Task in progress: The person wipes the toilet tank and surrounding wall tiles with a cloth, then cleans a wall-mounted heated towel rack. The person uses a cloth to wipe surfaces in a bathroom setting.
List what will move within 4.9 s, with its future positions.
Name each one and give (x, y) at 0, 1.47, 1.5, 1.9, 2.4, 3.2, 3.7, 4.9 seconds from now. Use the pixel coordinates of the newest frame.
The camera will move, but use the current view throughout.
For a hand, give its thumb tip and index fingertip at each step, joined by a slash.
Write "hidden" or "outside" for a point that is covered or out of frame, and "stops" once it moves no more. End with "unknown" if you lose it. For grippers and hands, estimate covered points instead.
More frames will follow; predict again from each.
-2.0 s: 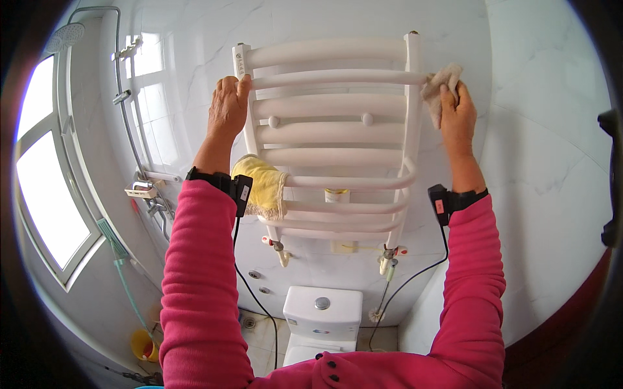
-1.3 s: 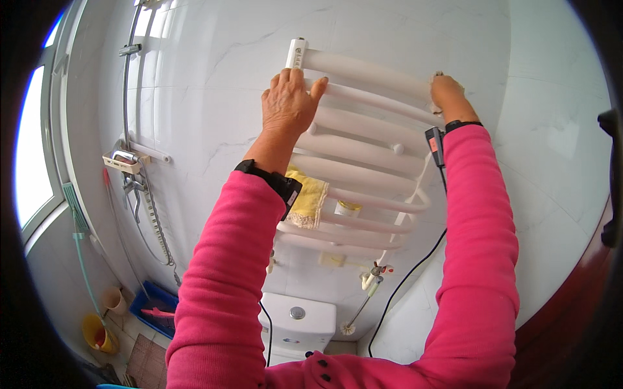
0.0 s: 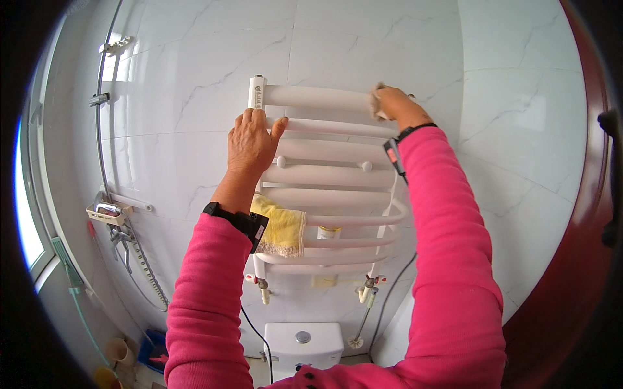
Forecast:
beige cleaning cloth: (378, 102) (352, 97) (344, 95) (283, 91) (376, 103) (411, 97) (427, 111) (388, 106)
left hand: (284, 122)/(264, 123) (291, 122)/(270, 121) (291, 122)/(270, 121) (291, 123)/(271, 120) (283, 122)/(262, 119) (269, 121)/(253, 117) stops
right hand: (372, 108)/(371, 106) (357, 107)/(351, 98) (346, 105)/(340, 97) (288, 94)/(285, 89) (372, 103)/(371, 106) (412, 103)/(411, 90) (425, 103)/(426, 99) (389, 99)/(388, 105)

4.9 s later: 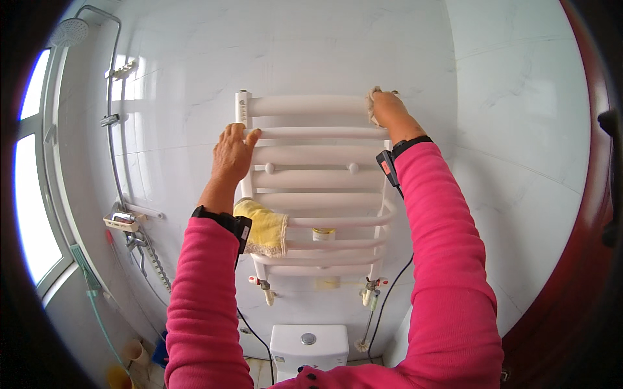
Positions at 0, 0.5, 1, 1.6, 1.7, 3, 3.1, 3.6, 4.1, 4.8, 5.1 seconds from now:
beige cleaning cloth: (375, 106) (362, 87) (391, 103) (416, 139) (424, 115) (372, 96) (378, 105) (339, 107) (279, 107) (389, 109) (461, 145)
left hand: (256, 132)/(243, 130) (255, 133)/(241, 130) (254, 132)/(241, 130) (255, 132)/(242, 130) (256, 132)/(243, 129) (258, 132)/(245, 129) (259, 132)/(245, 129) (268, 131)/(252, 131) (270, 132)/(253, 130) (266, 133)/(251, 128) (262, 132)/(248, 128)
right hand: (375, 99)/(375, 105) (366, 86)/(366, 85) (391, 104)/(389, 95) (418, 123)/(416, 126) (427, 106)/(427, 105) (371, 88)/(377, 80) (379, 101)/(381, 93) (337, 95)/(339, 93) (276, 98)/(273, 91) (392, 98)/(388, 91) (470, 139)/(473, 128)

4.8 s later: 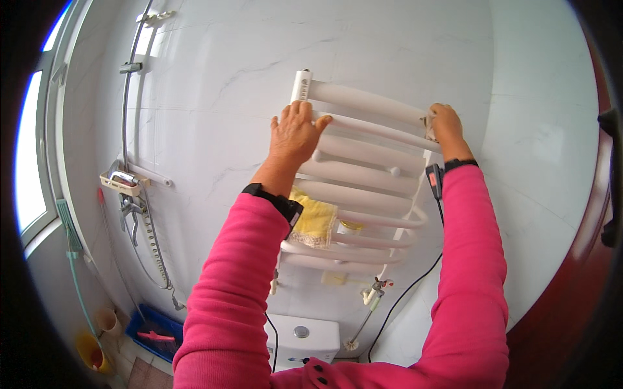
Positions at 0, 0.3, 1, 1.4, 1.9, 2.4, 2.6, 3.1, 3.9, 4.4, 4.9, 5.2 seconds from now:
beige cleaning cloth: (430, 124) (483, 170) (448, 123) (436, 129) (422, 169) (414, 162) (406, 160) (364, 149) (352, 148) (394, 159) (407, 187) (414, 165)
left hand: (327, 119)/(308, 110) (321, 117)/(303, 109) (311, 110)/(294, 109) (311, 110)/(293, 109) (307, 110)/(291, 107) (319, 111)/(298, 108) (324, 112)/(301, 108) (323, 112)/(302, 108) (320, 113)/(300, 108) (321, 112)/(301, 107) (331, 117)/(311, 111) (282, 148)/(266, 135)
right hand: (436, 114)/(433, 108) (492, 167)/(495, 158) (449, 124)/(450, 113) (437, 127)/(439, 119) (419, 175)/(420, 167) (411, 167)/(412, 157) (405, 156)/(405, 156) (368, 145)/(366, 145) (358, 148)/(357, 147) (405, 148)/(395, 140) (420, 175)/(410, 161) (420, 156)/(421, 148)

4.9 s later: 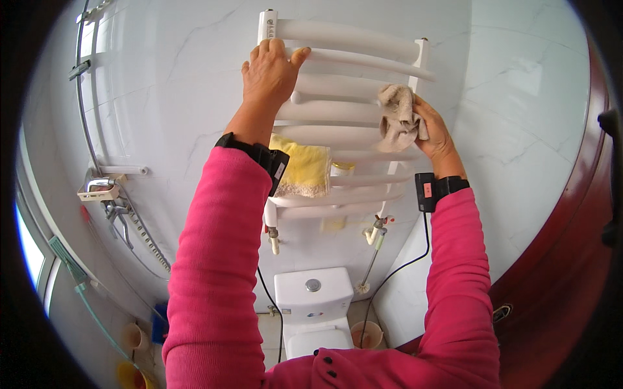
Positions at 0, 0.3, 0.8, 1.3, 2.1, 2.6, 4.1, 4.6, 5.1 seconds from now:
beige cleaning cloth: (399, 118) (400, 95) (391, 95) (328, 82) (382, 90) (292, 83) (294, 83) (328, 82) (293, 116)
left hand: (305, 54)/(281, 52) (255, 98)/(235, 89) (278, 123)/(260, 123) (283, 121)/(267, 123) (279, 121)/(264, 125) (279, 122)/(264, 124) (281, 121)/(271, 125) stops
right hand: (411, 104)/(397, 91) (406, 85)/(405, 77) (388, 81)/(387, 89) (323, 71)/(325, 79) (376, 79)/(374, 85) (287, 73)/(290, 68) (292, 73)/(292, 65) (325, 71)/(327, 64) (292, 112)/(288, 105)

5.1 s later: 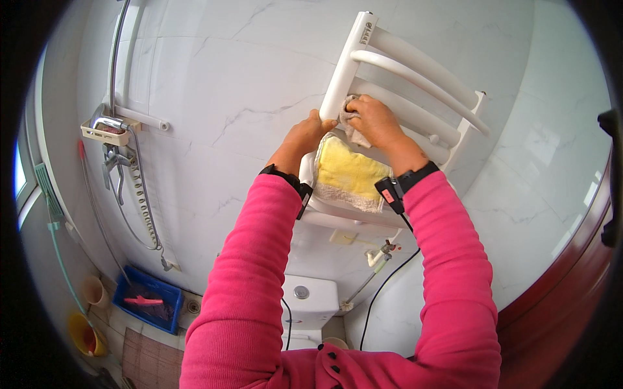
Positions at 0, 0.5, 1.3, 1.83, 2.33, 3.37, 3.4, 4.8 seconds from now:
beige cleaning cloth: (352, 123) (364, 133) (401, 141) (389, 133) (454, 166) (452, 173) (450, 174) (370, 142)
left hand: (334, 122)/(318, 123) (327, 119)/(315, 120) (328, 120)/(314, 120) (321, 117)/(311, 120) (320, 116)/(312, 120) (320, 116)/(312, 120) stops
right hand: (353, 119)/(351, 111) (366, 134)/(362, 129) (405, 136)/(399, 131) (390, 136)/(388, 129) (462, 161)/(460, 153) (456, 171)/(455, 165) (455, 171)/(454, 164) (374, 149)/(369, 145)

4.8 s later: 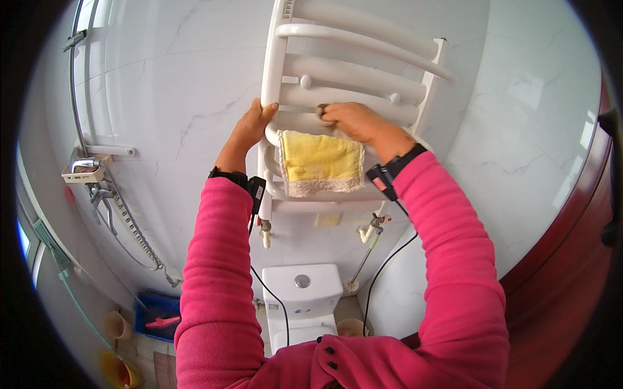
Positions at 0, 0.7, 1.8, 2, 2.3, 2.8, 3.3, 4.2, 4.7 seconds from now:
beige cleaning cloth: (326, 117) (337, 117) (457, 159) (467, 188) (455, 194) (437, 212) (386, 244) (352, 269) (355, 283)
left hand: (274, 103)/(268, 106) (280, 104)/(272, 109) (265, 103)/(262, 109) (236, 101)/(234, 110) (291, 125)/(284, 111) (330, 156)/(328, 125) (374, 266)/(373, 232) (324, 243)/(329, 250) (350, 255)/(353, 251)
right hand: (332, 123)/(326, 120) (341, 119)/(338, 116) (469, 155)/(466, 148) (486, 184)/(481, 172) (476, 190)/(472, 178) (457, 210)/(453, 198) (409, 238)/(397, 231) (390, 277)/(376, 264) (382, 278)/(369, 273)

